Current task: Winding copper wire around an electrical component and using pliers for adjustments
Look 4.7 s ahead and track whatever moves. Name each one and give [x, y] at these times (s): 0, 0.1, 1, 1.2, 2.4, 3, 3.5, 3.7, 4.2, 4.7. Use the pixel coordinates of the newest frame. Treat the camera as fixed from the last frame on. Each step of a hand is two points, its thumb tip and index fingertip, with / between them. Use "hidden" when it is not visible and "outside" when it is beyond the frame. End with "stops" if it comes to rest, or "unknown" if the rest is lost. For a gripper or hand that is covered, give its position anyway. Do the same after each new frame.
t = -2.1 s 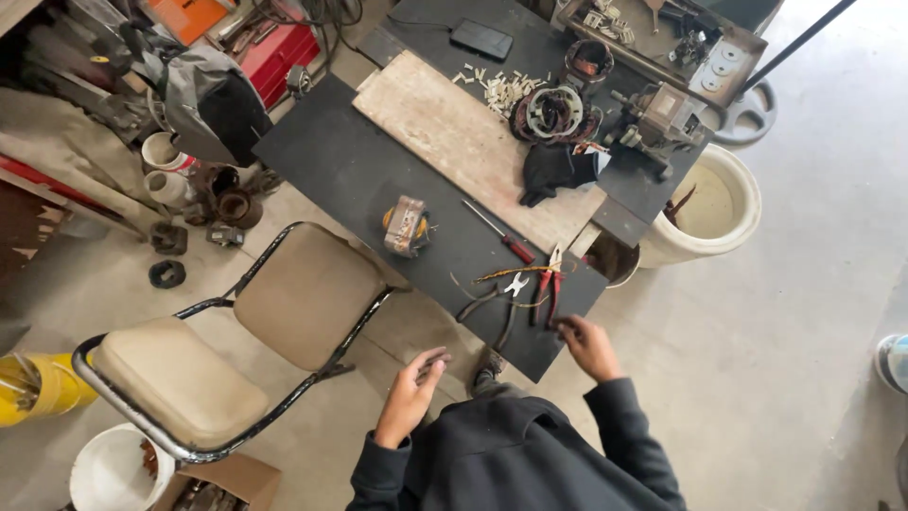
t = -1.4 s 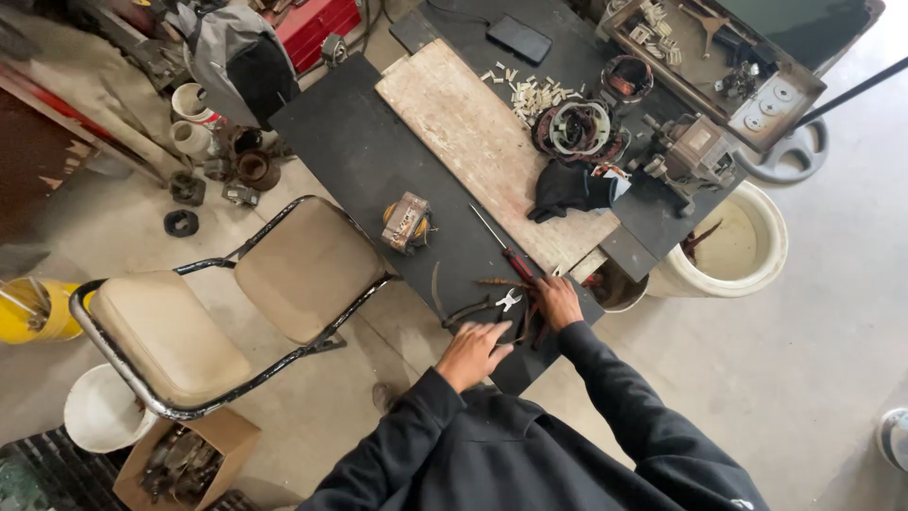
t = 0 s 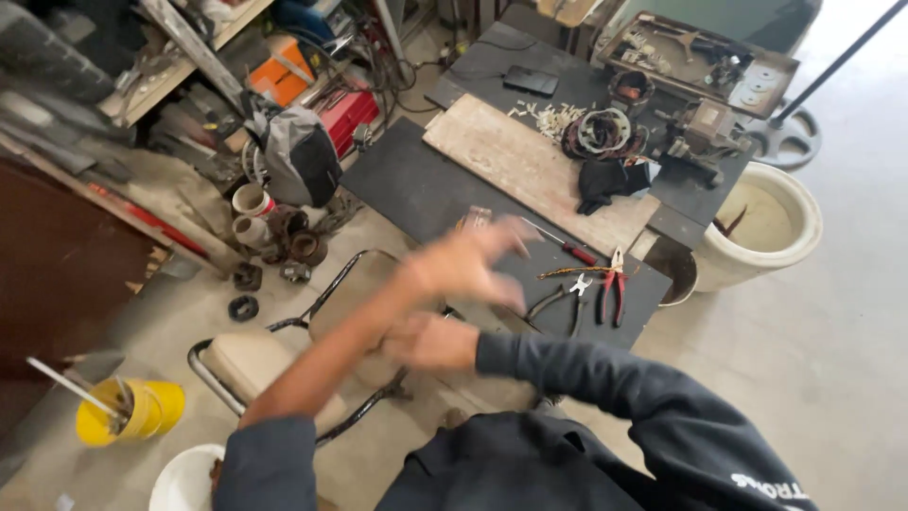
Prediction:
twisted copper wire bundle: [576, 270] [576, 270] [576, 270] [576, 270] [629, 359] [606, 350] [590, 324] [595, 322] [603, 311] [594, 313]
left hand: [514, 293]/[535, 234] [539, 347]/[584, 291] [560, 310]/[559, 294] [610, 270]/[608, 247] [670, 394]/[679, 379] [641, 391]/[654, 379] [646, 349]/[641, 341] [651, 347]/[642, 337] [634, 344]/[630, 331] [643, 347]/[635, 324]
right hand: [400, 353]/[382, 347] [415, 288]/[400, 278] [671, 336]/[671, 330] [638, 283]/[644, 268] [666, 401]/[684, 398] [632, 395]/[637, 427] [633, 369]/[640, 355] [633, 359]/[643, 354] [637, 359]/[618, 367] [636, 352]/[633, 346]

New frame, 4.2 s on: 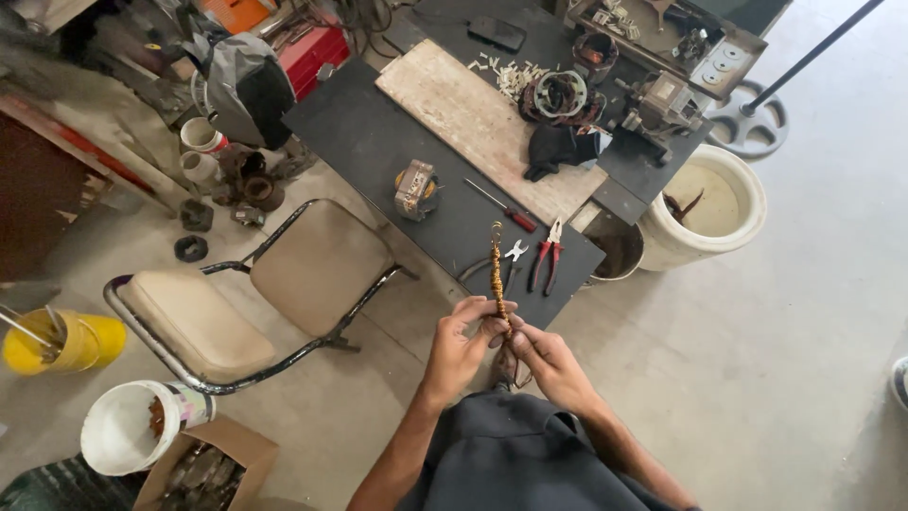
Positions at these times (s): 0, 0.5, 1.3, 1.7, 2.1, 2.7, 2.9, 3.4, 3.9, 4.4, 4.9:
twisted copper wire bundle: [498, 287] [490, 288] [488, 291] [481, 278] [485, 267] [489, 247] [490, 240] [492, 238] [500, 216] [490, 197] [434, 168]
left hand: [508, 320]/[509, 308] [516, 324]/[514, 302] [518, 308]/[519, 301] [517, 301]/[502, 295] [520, 288]/[503, 282] [510, 267]/[510, 258] [513, 264]/[507, 256] [522, 246]/[515, 244] [526, 231]/[525, 225] [501, 217]/[502, 203] [457, 197]/[453, 190]
right hand: [512, 335]/[496, 341] [514, 329]/[514, 323] [517, 313]/[506, 319] [514, 308]/[516, 300] [504, 304]/[519, 290] [513, 285]/[503, 277] [516, 281]/[518, 269] [518, 267]/[522, 252] [528, 247]/[515, 245] [505, 235]/[494, 235] [457, 213]/[462, 207]

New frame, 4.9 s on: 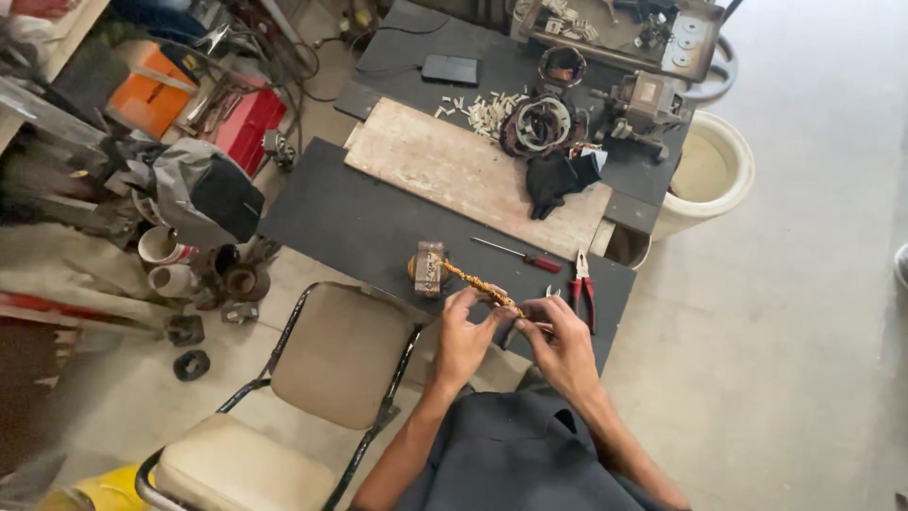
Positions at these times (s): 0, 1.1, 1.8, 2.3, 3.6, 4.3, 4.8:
twisted copper wire bundle: [482, 285] [501, 245] [478, 233] [463, 241] [464, 250] stops
left hand: [516, 308]/[505, 297] [533, 260]/[519, 252] [508, 255]/[496, 247] [481, 249]/[481, 236] [456, 241]/[448, 234] [459, 239]/[452, 233] [462, 232]/[446, 223]
right hand: [517, 319]/[518, 310] [526, 281]/[535, 260] [502, 274]/[511, 253] [495, 263]/[494, 269] [486, 268]/[486, 265] [475, 264]/[484, 260] [458, 262]/[464, 258]

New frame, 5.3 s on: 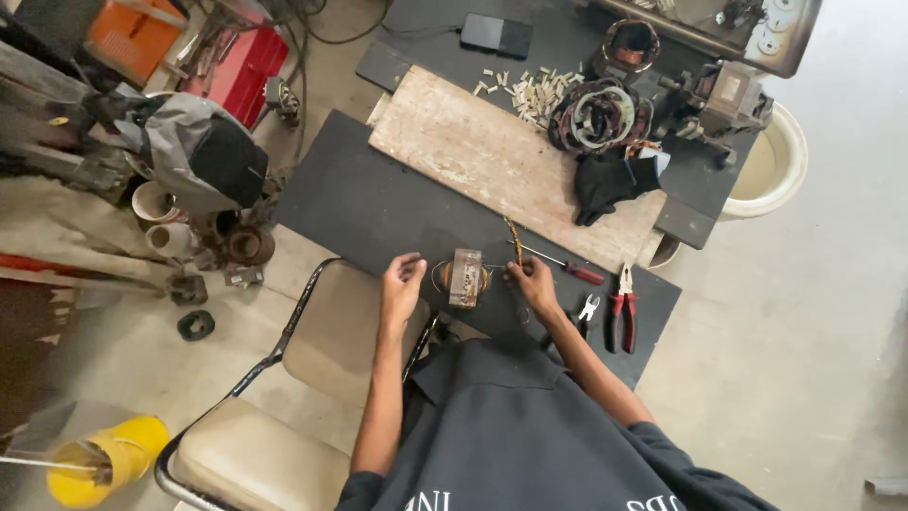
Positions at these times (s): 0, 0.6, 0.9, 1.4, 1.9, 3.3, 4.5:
left hand: [425, 263]/[417, 255] [442, 289]/[437, 282] [444, 289]/[442, 275] [431, 279]/[433, 273] [439, 290]/[432, 281] [432, 271]/[436, 268] [429, 268]/[434, 264]
right hand: [507, 264]/[511, 264] [498, 282]/[504, 277] [492, 281]/[497, 275] [485, 277]/[484, 267] [494, 277]/[496, 271] [489, 281]/[495, 276] [484, 273]/[483, 265]

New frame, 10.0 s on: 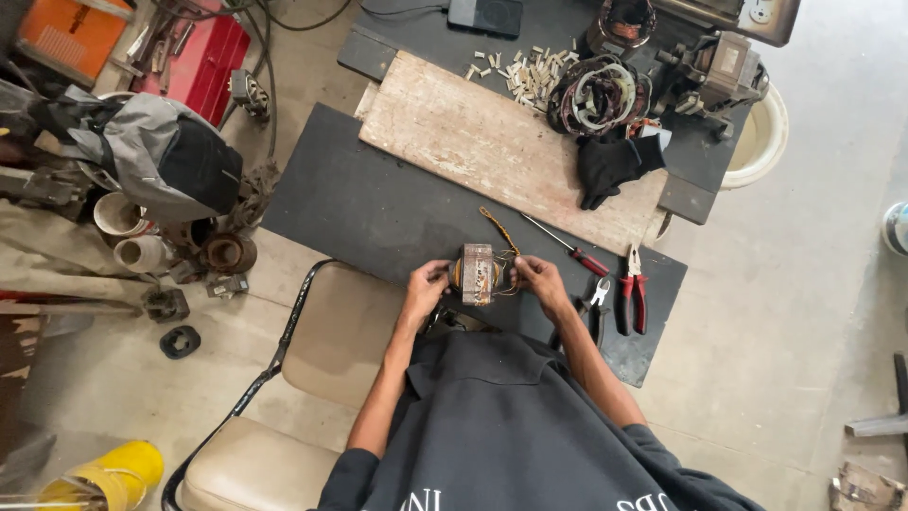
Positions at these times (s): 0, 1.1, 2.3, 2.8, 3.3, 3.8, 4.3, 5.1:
left hand: [451, 273]/[451, 260] [439, 265]/[442, 259] [436, 260]/[441, 256] [446, 259]/[447, 255] [446, 260]/[448, 254] [449, 263]/[449, 256] stops
right hand: [514, 259]/[510, 259] [708, 223]/[699, 223] [501, 251]/[506, 252] stops

